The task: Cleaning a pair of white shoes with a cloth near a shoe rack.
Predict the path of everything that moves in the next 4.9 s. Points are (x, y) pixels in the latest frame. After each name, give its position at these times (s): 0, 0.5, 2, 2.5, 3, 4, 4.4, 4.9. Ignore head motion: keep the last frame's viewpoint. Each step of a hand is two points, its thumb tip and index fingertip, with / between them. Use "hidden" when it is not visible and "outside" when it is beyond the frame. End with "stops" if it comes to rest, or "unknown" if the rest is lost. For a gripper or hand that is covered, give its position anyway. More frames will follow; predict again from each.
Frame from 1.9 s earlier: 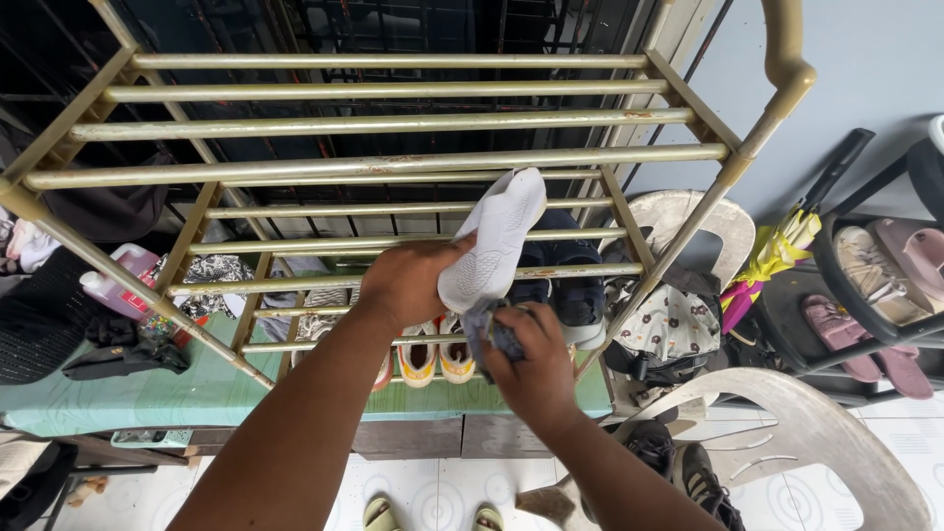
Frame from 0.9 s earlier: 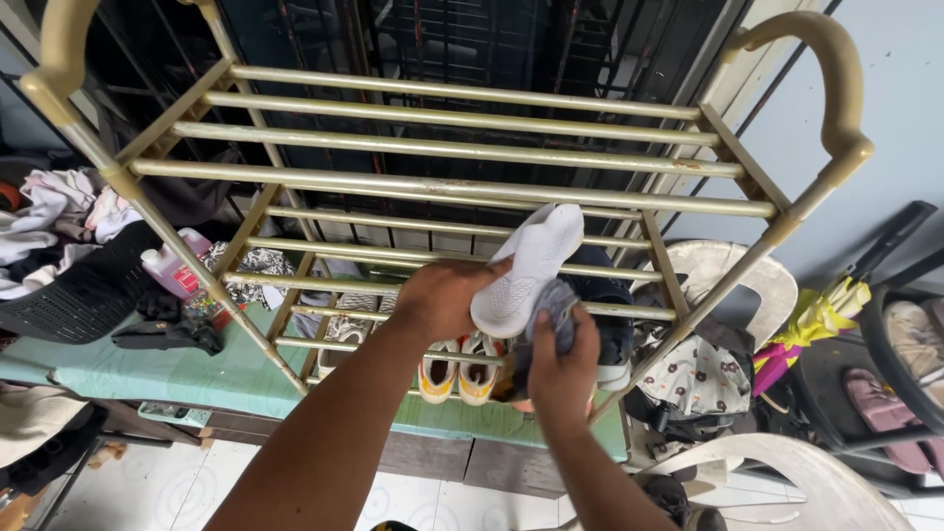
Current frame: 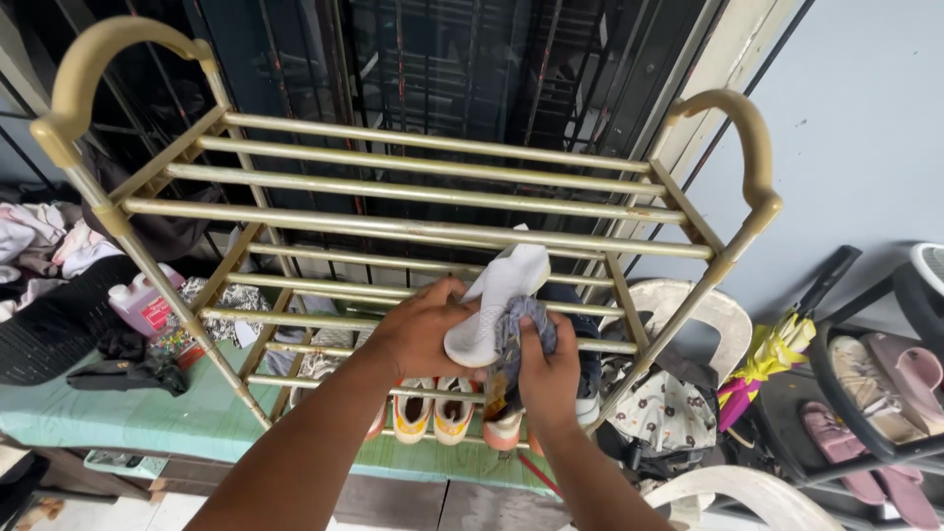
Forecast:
gray and yellow patterned cloth: (521, 339) (527, 341) (585, 297) (598, 296) (593, 298) (581, 302) (594, 295) (585, 299)
left hand: (478, 378)/(489, 299) (466, 349)/(479, 314) (464, 338)/(455, 314) (465, 337)/(453, 312) (470, 336)/(453, 320) (464, 305)/(454, 286) (459, 307)/(447, 267) (463, 309)/(450, 290)
right hand: (527, 322)/(531, 317) (530, 335)/(548, 325) (605, 276)/(619, 263) (589, 277)/(606, 268) (576, 287)/(609, 257) (571, 297)/(592, 268) (590, 284)/(607, 261) (570, 298)/(593, 259)

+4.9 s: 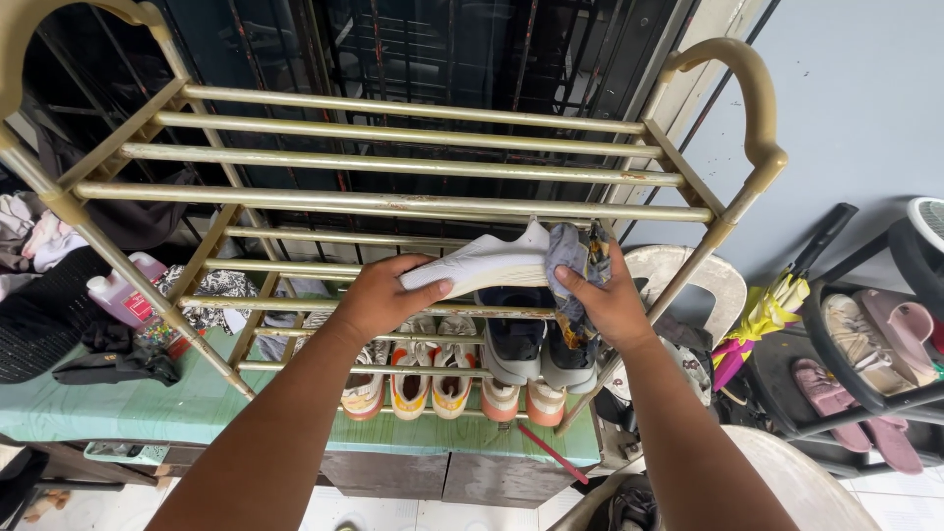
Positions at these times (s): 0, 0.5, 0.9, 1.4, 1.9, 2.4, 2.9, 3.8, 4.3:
white slip-on shoe: (487, 265) (495, 266) (492, 263) (488, 271) (486, 287) (484, 286) (489, 276) (479, 265) (478, 260)
gray and yellow patterned cloth: (577, 271) (587, 267) (582, 272) (585, 269) (571, 270) (568, 270) (600, 268) (488, 316) (452, 324)
left hand: (451, 288)/(436, 269) (451, 286)/(436, 267) (451, 282)/(435, 257) (447, 297)/(431, 258) (452, 319)/(426, 244) (454, 323)/(429, 244) (453, 327)/(436, 255) (439, 327)/(452, 280) (425, 322)/(454, 284)
right hand: (561, 271)/(584, 230) (576, 260)/(590, 239) (584, 266)/(594, 238) (581, 254)/(592, 234) (557, 278)/(579, 243) (558, 293)/(583, 233) (583, 259)/(612, 237) (494, 345)/(496, 298) (450, 357)/(457, 319)

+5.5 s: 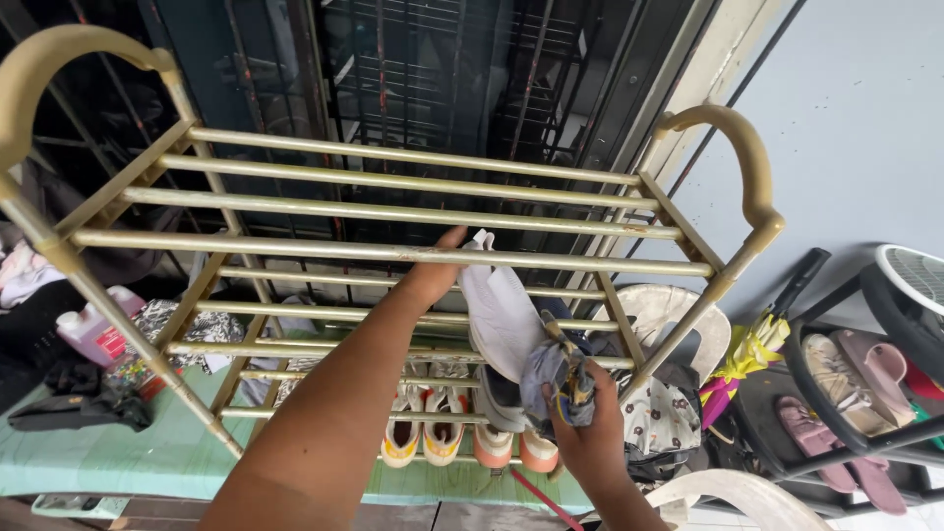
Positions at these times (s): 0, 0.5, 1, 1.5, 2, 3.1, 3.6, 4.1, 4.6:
white slip-on shoe: (503, 314) (489, 323) (474, 321) (476, 336) (481, 329) (480, 335) (481, 335) (484, 332) (481, 323)
gray and yellow patterned cloth: (558, 381) (579, 352) (477, 342) (570, 351) (480, 358) (563, 344) (568, 350) (583, 325) (590, 341)
left hand: (470, 254)/(464, 224) (465, 313)/(437, 278) (436, 368)/(409, 282) (446, 371)/(412, 286) (442, 367)/(418, 299) (451, 358)/(421, 316) (449, 356)/(420, 311) (449, 352)/(422, 312) (447, 340)/(417, 294)
right hand: (549, 397)/(582, 365) (574, 367)/(602, 340) (472, 386)/(478, 341) (559, 362)/(587, 337) (485, 409)/(471, 350) (561, 370)/(572, 329) (568, 360)/(589, 314) (583, 336)/(605, 295) (574, 353)/(595, 326)

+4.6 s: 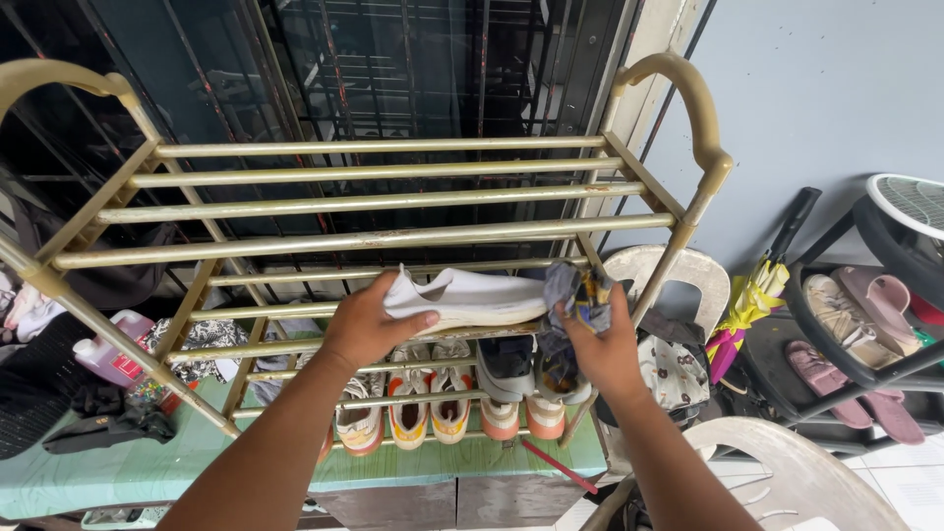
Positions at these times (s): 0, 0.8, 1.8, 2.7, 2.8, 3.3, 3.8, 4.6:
white slip-on shoe: (468, 298) (441, 283) (407, 282) (409, 287) stops
gray and yellow patterned cloth: (575, 304) (535, 310) (454, 312) (492, 314) (514, 303) (497, 296) (505, 298) (468, 307)
left hand: (435, 317)/(403, 277) (410, 305)/(393, 276) (373, 328)/(376, 282) (368, 333)/(368, 276) (371, 331)/(368, 277) (374, 332)/(372, 281) stops
right hand: (561, 317)/(580, 289) (532, 335)/(546, 287) (456, 334)/(467, 300) (487, 309)/(507, 292) (508, 292)/(539, 276) (475, 293)/(500, 269) (479, 302)/(512, 268) (465, 321)/(479, 284)

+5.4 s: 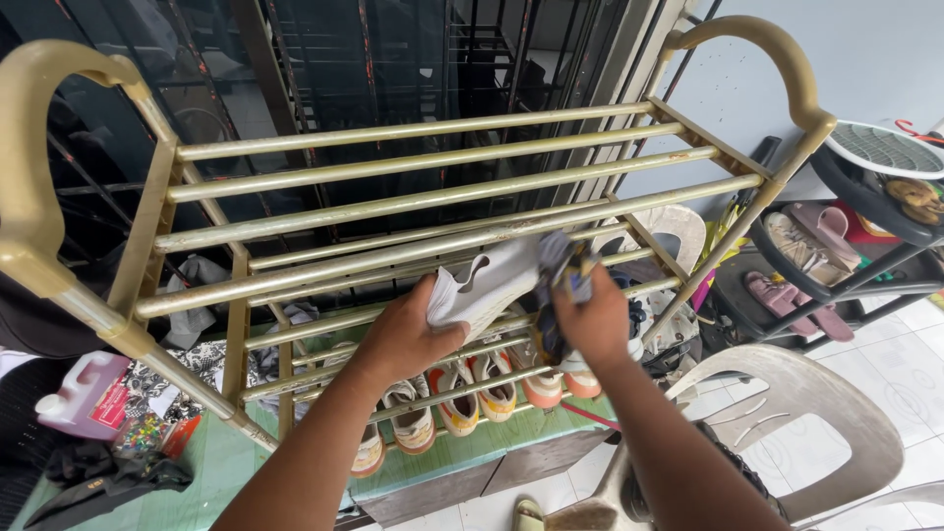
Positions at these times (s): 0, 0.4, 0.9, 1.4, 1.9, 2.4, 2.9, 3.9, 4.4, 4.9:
gray and yellow patterned cloth: (563, 280) (579, 267) (547, 297) (525, 333) (543, 315) (549, 314) (530, 317) (508, 316) (488, 328) (513, 314)
left hand: (465, 331)/(445, 287) (467, 334)/(445, 287) (474, 336)/(454, 291) (483, 353)/(462, 294) (478, 334)/(462, 306) (474, 361)/(463, 308) (466, 355)/(463, 306) (458, 354)/(458, 314) stops
right hand: (557, 289)/(571, 266) (573, 254)/(592, 227) (548, 311)/(558, 280) (517, 349)/(529, 306) (545, 324)/(550, 292) (543, 328)/(559, 298) (516, 326)/(534, 300) (501, 323)/(525, 303) (478, 350)/(505, 316) (503, 329)/(523, 303)

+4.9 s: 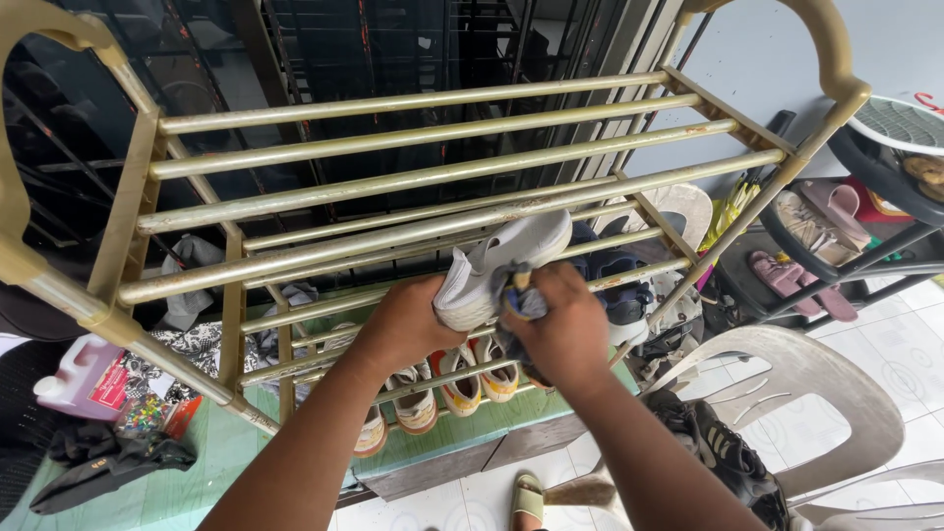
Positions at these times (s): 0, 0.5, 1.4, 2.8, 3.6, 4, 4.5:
white slip-on shoe: (501, 267) (498, 271) (507, 266) (501, 257) stops
gray and yellow patterned cloth: (518, 299) (554, 278) (590, 256) (586, 238) (570, 246) (580, 239) (584, 235)
left hand: (464, 341)/(461, 299) (459, 340)/(458, 297) (495, 327)/(465, 292) (481, 289)/(436, 256) (476, 280)/(440, 264) stops
right hand: (507, 315)/(528, 288) (550, 280)/(575, 258) (583, 250)/(590, 220) (596, 238)/(601, 204) (585, 237)/(577, 213) (582, 242)/(578, 201) (585, 221)/(590, 199)

